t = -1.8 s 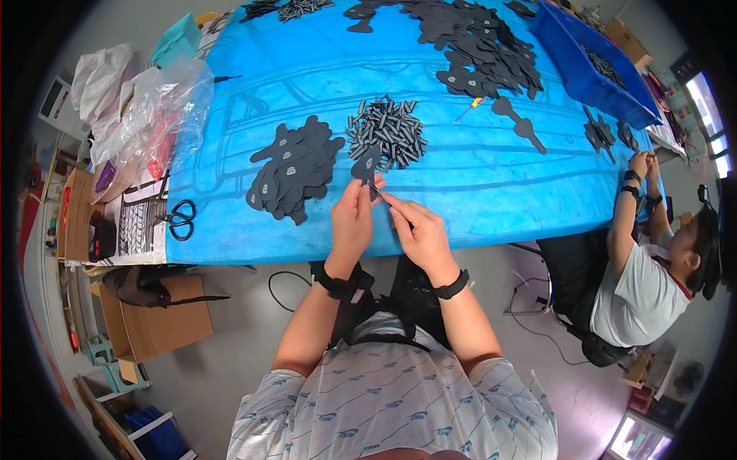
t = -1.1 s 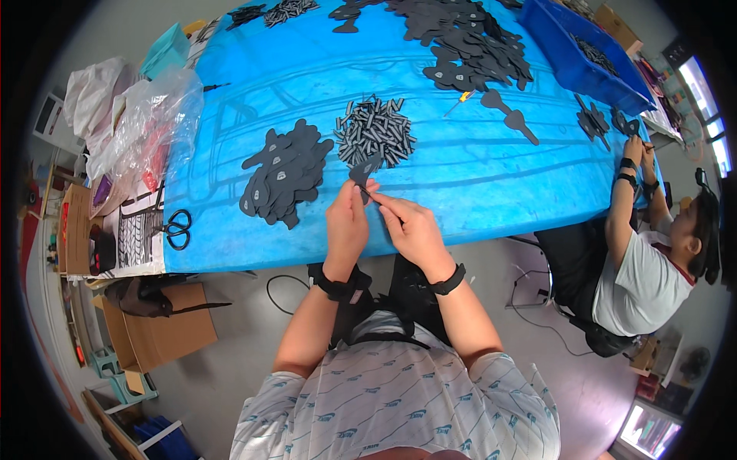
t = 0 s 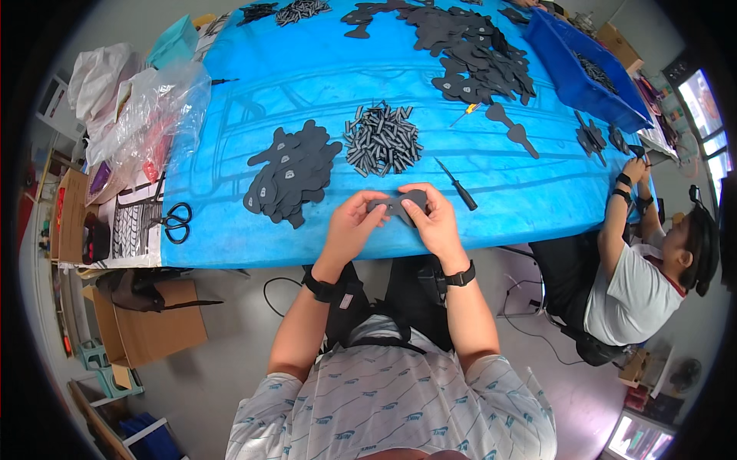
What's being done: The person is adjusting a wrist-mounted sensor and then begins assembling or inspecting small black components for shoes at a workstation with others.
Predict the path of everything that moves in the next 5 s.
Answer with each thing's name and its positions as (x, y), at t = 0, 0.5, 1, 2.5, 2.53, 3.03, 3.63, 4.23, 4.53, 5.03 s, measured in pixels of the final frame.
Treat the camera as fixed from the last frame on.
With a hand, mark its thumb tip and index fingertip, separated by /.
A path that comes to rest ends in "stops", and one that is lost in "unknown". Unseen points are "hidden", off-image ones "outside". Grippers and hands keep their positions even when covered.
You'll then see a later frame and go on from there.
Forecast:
black paddle-shaped piece with white logo: (401, 205) (399, 196) (398, 196) (403, 199) (403, 200) (401, 207) (400, 206) (407, 201) (409, 201) (392, 181)
left hand: (380, 207)/(384, 193) (382, 207)/(386, 196) (383, 208)/(389, 198) (380, 208)/(384, 198) (380, 208)/(384, 198) (388, 211)/(386, 204) (387, 210)/(388, 210) (376, 203)/(388, 199) (378, 207)/(390, 200) (369, 195)/(380, 190)
right hand: (402, 202)/(402, 191) (395, 211)/(401, 204) (398, 209)/(404, 211) (409, 195)/(416, 187) (408, 197)/(415, 189) (404, 206)/(408, 200) (404, 207)/(406, 203) (408, 210)/(406, 208) (411, 210)/(408, 207) (468, 198)/(474, 188)

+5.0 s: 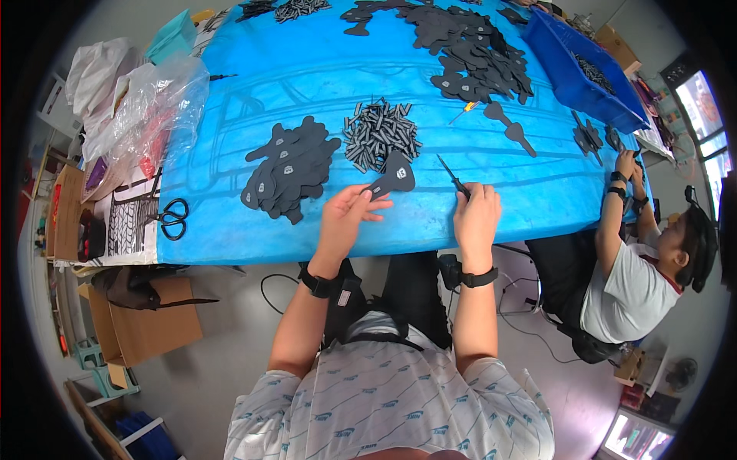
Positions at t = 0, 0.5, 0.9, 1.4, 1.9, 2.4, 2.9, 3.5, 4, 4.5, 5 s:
black paddle-shaped piece with white logo: (394, 177) (386, 169) (386, 172) (394, 170) (235, 111) (215, 129) stops
black-handled screwdriver: (456, 182) (402, 209) (399, 216) (391, 206) (423, 206) (448, 194) (420, 166) (423, 181) (410, 194) (411, 197) (393, 206)
black paddle-shaped piece with white logo: hidden hidden hidden hidden hidden hidden (250, 177) (347, 208) (390, 205) (384, 204) (373, 203)
small gray strip: hidden hidden hidden hidden hidden hidden hidden (404, 175) (392, 192) (385, 195) (371, 184)
left hand: (370, 191)/(381, 186) (362, 188)/(371, 180) (361, 189)/(371, 183) (367, 187)/(378, 183) (223, 132)/(232, 128) (277, 169)/(256, 164) (250, 179)/(243, 179) (338, 194)/(344, 188) (381, 197)/(386, 192) (383, 191)/(390, 191) (367, 189)/(373, 183)
right hand: (467, 196)/(474, 186) (413, 223)/(410, 207) (402, 225)/(407, 210) (395, 217)/(399, 203) (419, 216)/(423, 209) (445, 202)/(447, 194) (407, 165)/(413, 169) (405, 188)/(402, 189) (396, 198)/(395, 198) (405, 197)/(402, 192) (392, 210)/(392, 192)

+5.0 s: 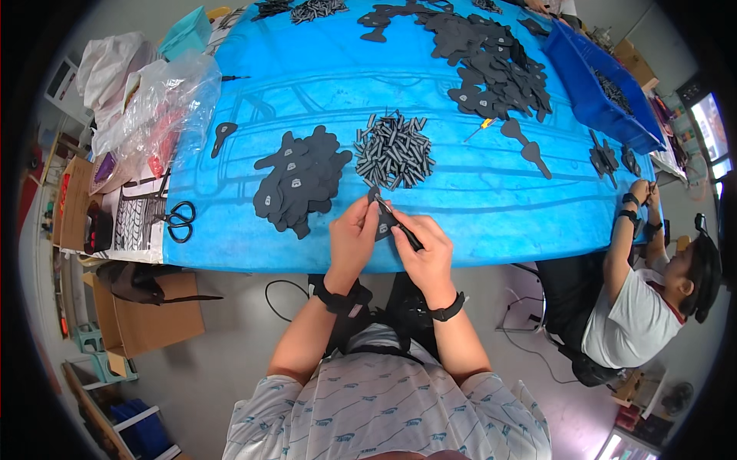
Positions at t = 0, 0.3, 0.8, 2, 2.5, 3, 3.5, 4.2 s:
black-handled screwdriver: (400, 225) (396, 225) (397, 228) (402, 227) (385, 218) (415, 212) (446, 202) (394, 223)
black paddle-shaped piece with white logo: (380, 219) (377, 219) (379, 219) (384, 221) (369, 212) (383, 217) (404, 217) (362, 181)
left hand: (375, 204)/(381, 198) (369, 204)/(376, 196) (371, 204)/(377, 193) (375, 204)/(383, 191) (362, 199)/(364, 180) (367, 207)/(368, 200) (389, 230)/(395, 225) (367, 200)/(375, 194)
right hand: (399, 228)/(399, 210) (398, 230)/(395, 212) (397, 229)/(394, 213) (398, 226)/(395, 209) (389, 229)/(390, 215) (394, 224)/(399, 211) (422, 206)/(426, 190) (394, 228)/(390, 212)

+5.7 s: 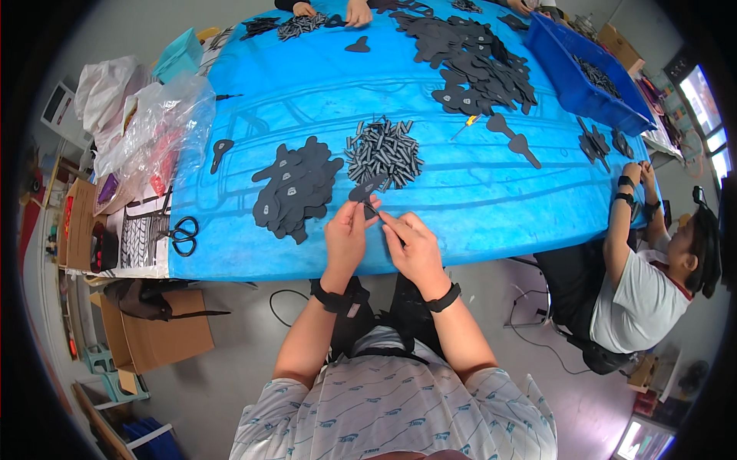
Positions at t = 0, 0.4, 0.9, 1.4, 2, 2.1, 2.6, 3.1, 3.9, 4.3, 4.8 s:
black-handled screwdriver: (386, 223) (388, 222) (396, 225) (407, 207) (434, 213) (435, 209) (434, 204) (407, 217) (421, 203) (425, 205) (430, 206)
black paddle-shaped piece with white logo: (367, 192) (375, 198) (384, 202) (362, 188) (403, 229) (404, 223) (392, 209) (399, 209) stops
left hand: (361, 205)/(370, 194) (364, 206)/(371, 193) (367, 208)/(372, 193) (359, 205)/(370, 201) (378, 217)/(387, 210) (373, 214)/(381, 207) (374, 214)/(375, 209) (382, 219)/(384, 214) (373, 215)/(380, 212) (369, 209)/(382, 206) (366, 210)/(368, 199)
right hand: (389, 228)/(385, 214) (388, 226)/(385, 213) (392, 222)/(389, 210) (402, 215)/(401, 205) (416, 222)/(411, 214) (417, 218)/(413, 206) (402, 210)/(409, 201) (391, 225)/(397, 218) (396, 217)/(413, 196) (402, 214)/(413, 197) (407, 211)/(410, 207)

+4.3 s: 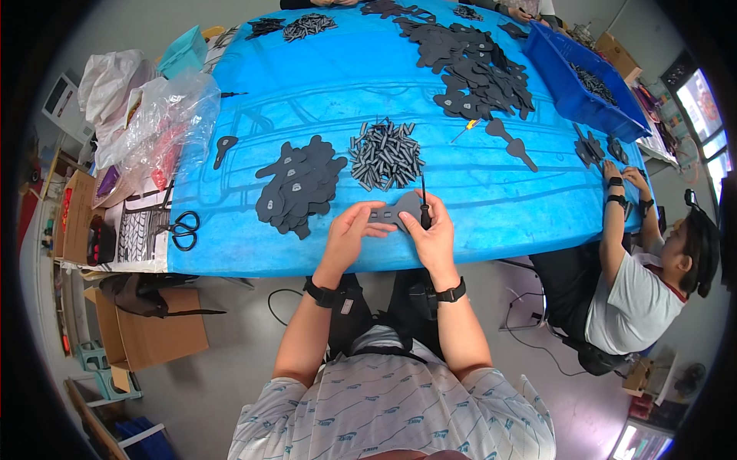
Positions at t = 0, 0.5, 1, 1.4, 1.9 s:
left hand: (371, 208)/(383, 205) (367, 209)/(369, 198) (374, 212)/(374, 206) (375, 214)/(374, 212) (373, 217)/(373, 217)
right hand: (402, 213)/(414, 197) (407, 210)/(411, 207) (408, 212)/(402, 207) stops

